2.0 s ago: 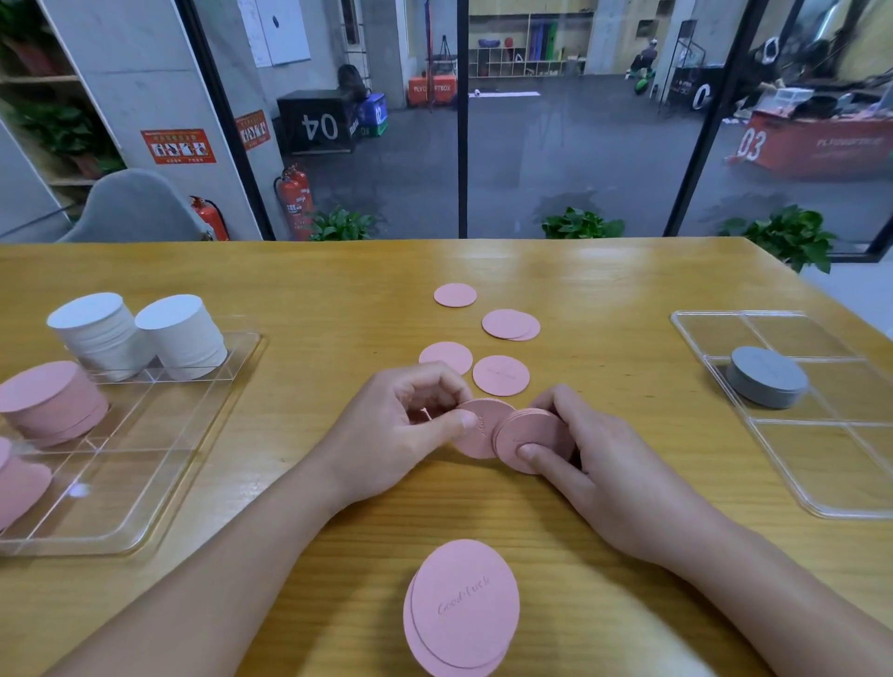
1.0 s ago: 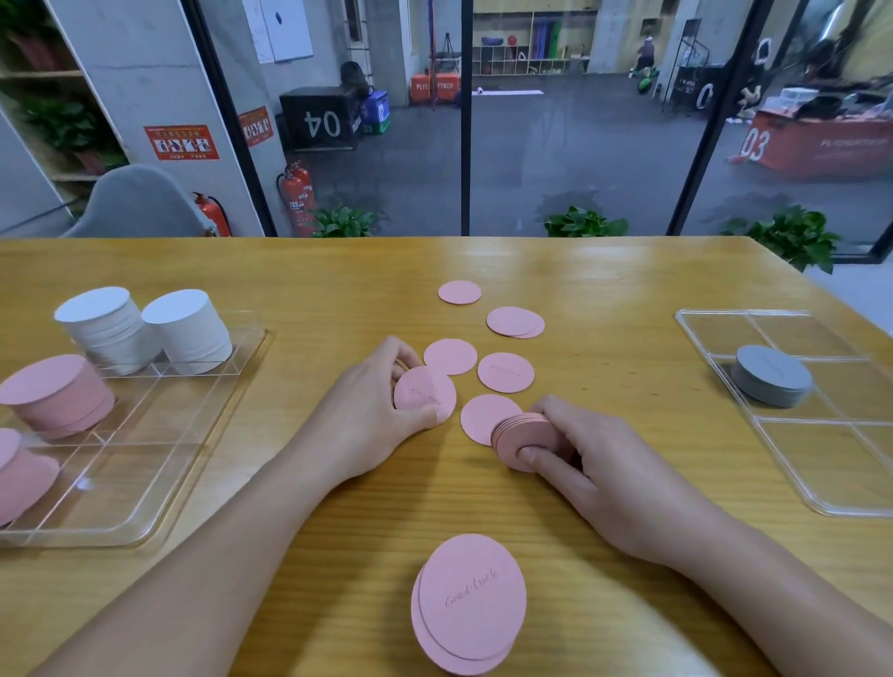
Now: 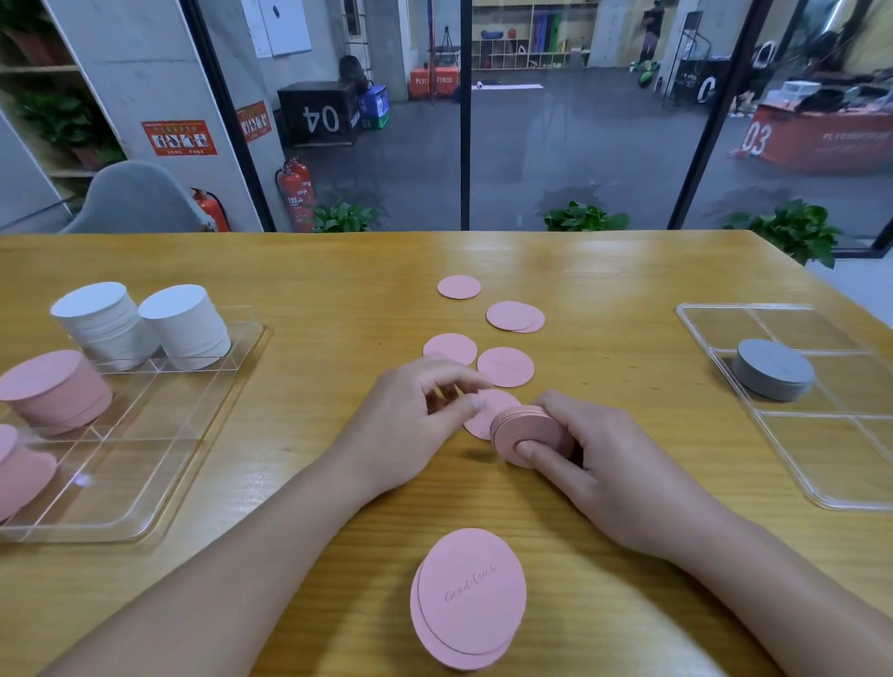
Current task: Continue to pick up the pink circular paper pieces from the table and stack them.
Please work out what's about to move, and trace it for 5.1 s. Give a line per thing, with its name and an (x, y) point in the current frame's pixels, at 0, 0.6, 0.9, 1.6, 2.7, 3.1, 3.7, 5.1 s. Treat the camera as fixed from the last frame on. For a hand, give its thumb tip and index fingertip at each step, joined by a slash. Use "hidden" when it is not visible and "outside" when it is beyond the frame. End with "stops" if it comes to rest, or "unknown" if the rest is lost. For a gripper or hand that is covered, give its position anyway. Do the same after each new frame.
pink paper disc: (487, 412) (447, 399) (447, 382) (476, 409) hidden hidden hidden hidden
pink paper disc: (505, 366) (505, 366) (505, 366) (505, 366) (463, 407) (458, 406) (490, 415) hidden
pink paper disc: (449, 349) (449, 349) (449, 349) (449, 349) (449, 349) (449, 349) (449, 349) (462, 398)
left hand: (473, 398)/(485, 388) (453, 408)/(442, 372) (427, 345)/(440, 376) (458, 385)/(463, 392) (448, 400)/(441, 414) (475, 422)/(454, 392) (470, 405)/(488, 418) (466, 409)/(452, 376)
right hand: (527, 451)/(552, 455) (527, 449)/(553, 453) (529, 450)/(558, 454) (535, 440)/(555, 444) (528, 446)/(548, 450) (527, 446)/(545, 448) (530, 440)/(541, 421) (523, 444)/(559, 447)

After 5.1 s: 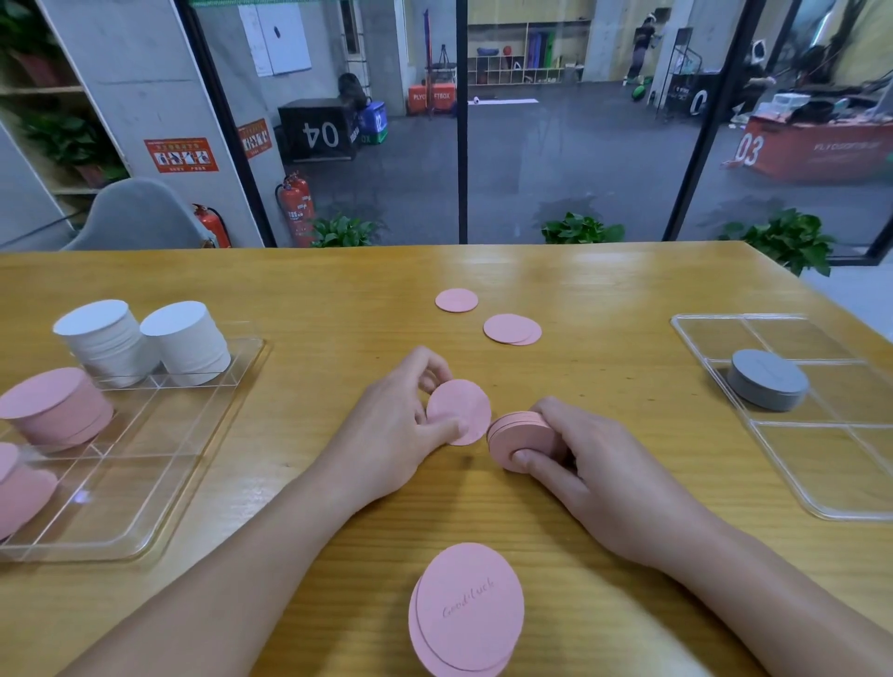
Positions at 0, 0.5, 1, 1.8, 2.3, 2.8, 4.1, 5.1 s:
stack of pink paper discs: (523, 441) (524, 441) (535, 427) (530, 433) (527, 439) (527, 438) (522, 447) (530, 443)
pink paper disc: (459, 412) (458, 392) (494, 424) hidden hidden hidden hidden hidden
pink paper disc: (456, 300) (456, 300) (456, 300) (458, 300) (429, 368) (431, 379) hidden hidden
pink paper disc: (508, 328) (508, 328) (508, 328) (515, 327) (486, 404) (478, 406) (486, 411) (443, 408)
pink paper disc: (522, 334) (522, 334) (522, 334) (532, 331) (508, 402) (491, 403) stops
left hand: (463, 422)/(450, 390) (445, 396)/(447, 367) (478, 410)/(487, 414) (522, 325)/(514, 307) (469, 394)/(479, 372) (441, 387)/(421, 362) (466, 408)/(485, 401) (425, 368)/(437, 399)
right hand: (520, 457)/(555, 459) (523, 457)/(557, 460) (533, 445)/(541, 428) (525, 448)/(549, 453) (520, 457)/(538, 456) (524, 454)/(546, 457) (518, 465)/(543, 462) (526, 459)/(554, 461)

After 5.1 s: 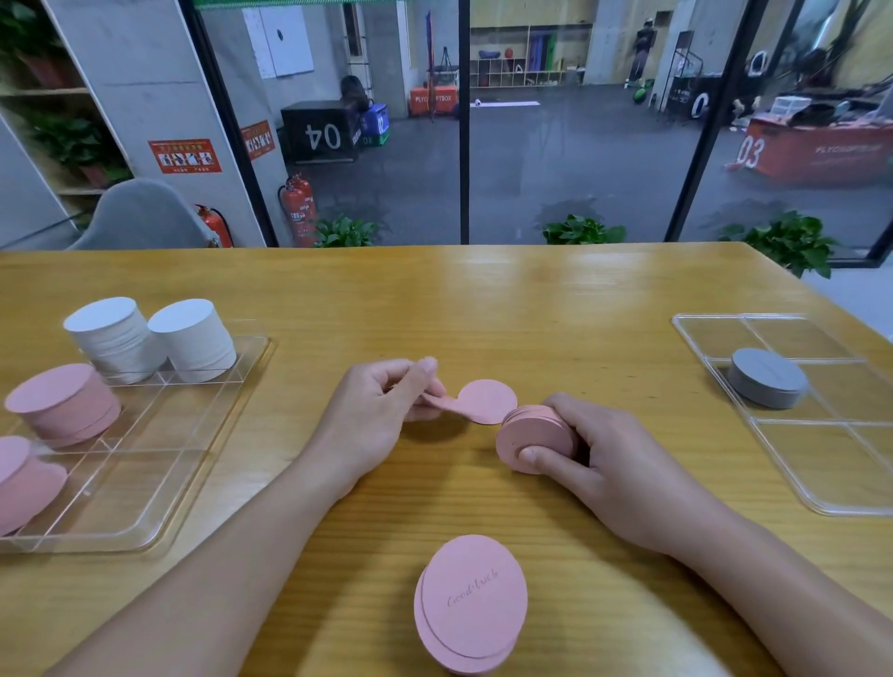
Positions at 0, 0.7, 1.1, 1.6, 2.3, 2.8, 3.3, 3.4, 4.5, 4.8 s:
stack of pink paper discs: (533, 438) (530, 438) (528, 437) (530, 438) (530, 437) (530, 437) (526, 436) (523, 434) (474, 590) (472, 599)
pink paper disc: (446, 405) (487, 427) hidden hidden hidden hidden hidden hidden hidden hidden
pink paper disc: (487, 401) (487, 401) (493, 400) (461, 410) (468, 397) (479, 417) hidden hidden hidden hidden
left hand: (429, 365)/(440, 395) (474, 404)/(489, 406) (468, 409)/(495, 396) (467, 418)/(445, 371) (447, 385)/(445, 390) (463, 411)/(474, 398) (477, 440)/(496, 415) (502, 453)/(503, 434) (428, 540)/(447, 592) (424, 555)/(432, 612)
right hand: (529, 454)/(557, 456) (530, 451)/(541, 445) (528, 454)/(544, 453) (528, 454)/(552, 456) (527, 452)/(552, 455) (529, 452)/(548, 451) (524, 455)/(544, 451) (519, 459)/(535, 445) (476, 582)/(507, 587) (449, 659)/(519, 658)

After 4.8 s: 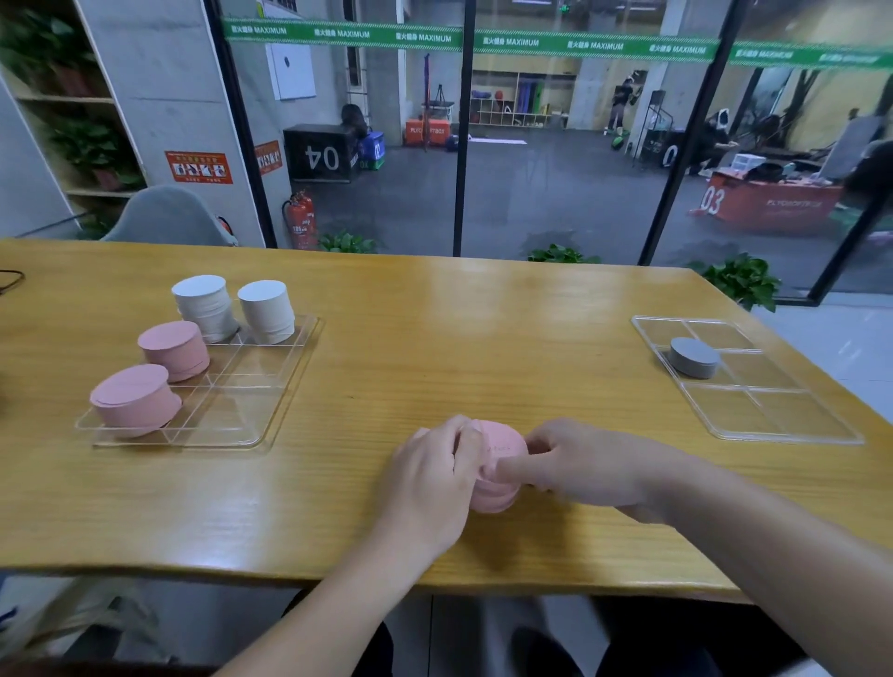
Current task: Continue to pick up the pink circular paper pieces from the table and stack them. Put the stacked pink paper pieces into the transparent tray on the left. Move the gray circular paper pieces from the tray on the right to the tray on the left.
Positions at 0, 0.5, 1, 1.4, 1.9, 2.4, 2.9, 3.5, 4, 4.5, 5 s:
stack of pink paper discs: (497, 451) (493, 452) (488, 441) (483, 441) (483, 453) (325, 395) (211, 398) (223, 390) stops
pink paper disc stack marked Good luck: (493, 497) (492, 494) (484, 417) hidden hidden hidden hidden hidden hidden hidden hidden
left hand: (466, 429)/(469, 467) (459, 435)/(468, 472) (489, 473)/(483, 418) (496, 463)/(460, 381) (473, 473)/(478, 418) (300, 403)/(302, 361) (163, 397)/(171, 440) (175, 381)/(186, 422) (277, 377)/(287, 406) (601, 390)/(602, 388) (667, 333)/(665, 360)
right hand: (487, 470)/(525, 486) (484, 478)/(505, 476) (485, 492)/(486, 419) (482, 481)/(497, 389) (498, 478)/(509, 431) (323, 393)/(346, 381) (194, 379)/(230, 389) (223, 371)/(272, 385) (363, 368)/(367, 389) (678, 396)/(673, 404) (716, 342)/(724, 362)

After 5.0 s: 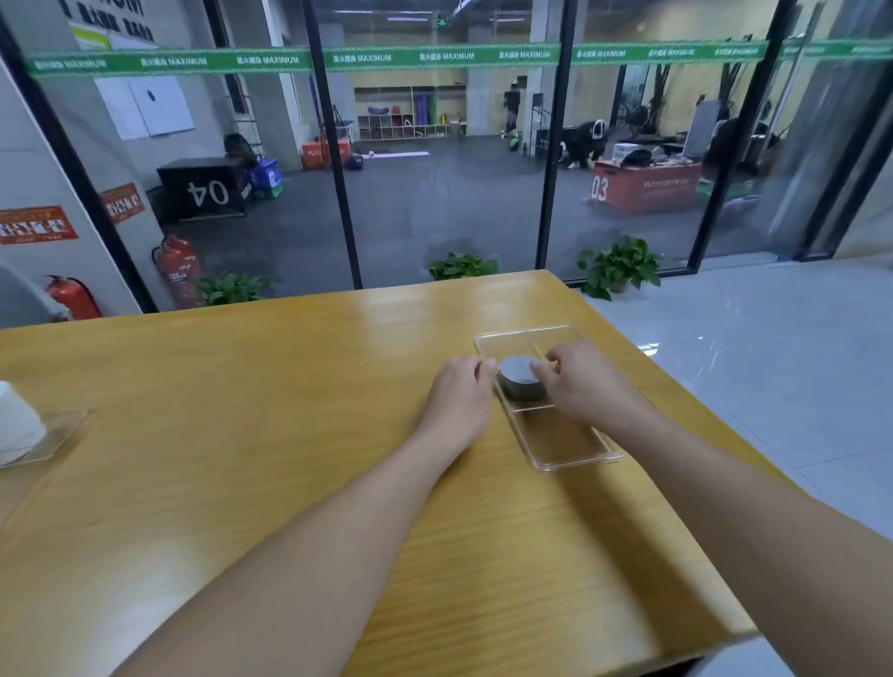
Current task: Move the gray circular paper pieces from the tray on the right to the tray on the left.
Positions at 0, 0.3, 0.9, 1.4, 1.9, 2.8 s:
stack of gray paper discs: (522, 377) (524, 378) (507, 382) (260, 506) (232, 526) (51, 471)
left hand: (485, 360)/(487, 390) (504, 370)/(496, 400) (496, 370)/(493, 382) (229, 521)/(229, 502) (199, 538)/(211, 526) (2, 473)/(24, 483)
right hand: (537, 359)/(552, 378) (527, 370)/(553, 387) (504, 401)/(522, 378) (272, 523)/(273, 499) (242, 541)/(229, 522) (56, 459)/(63, 455)

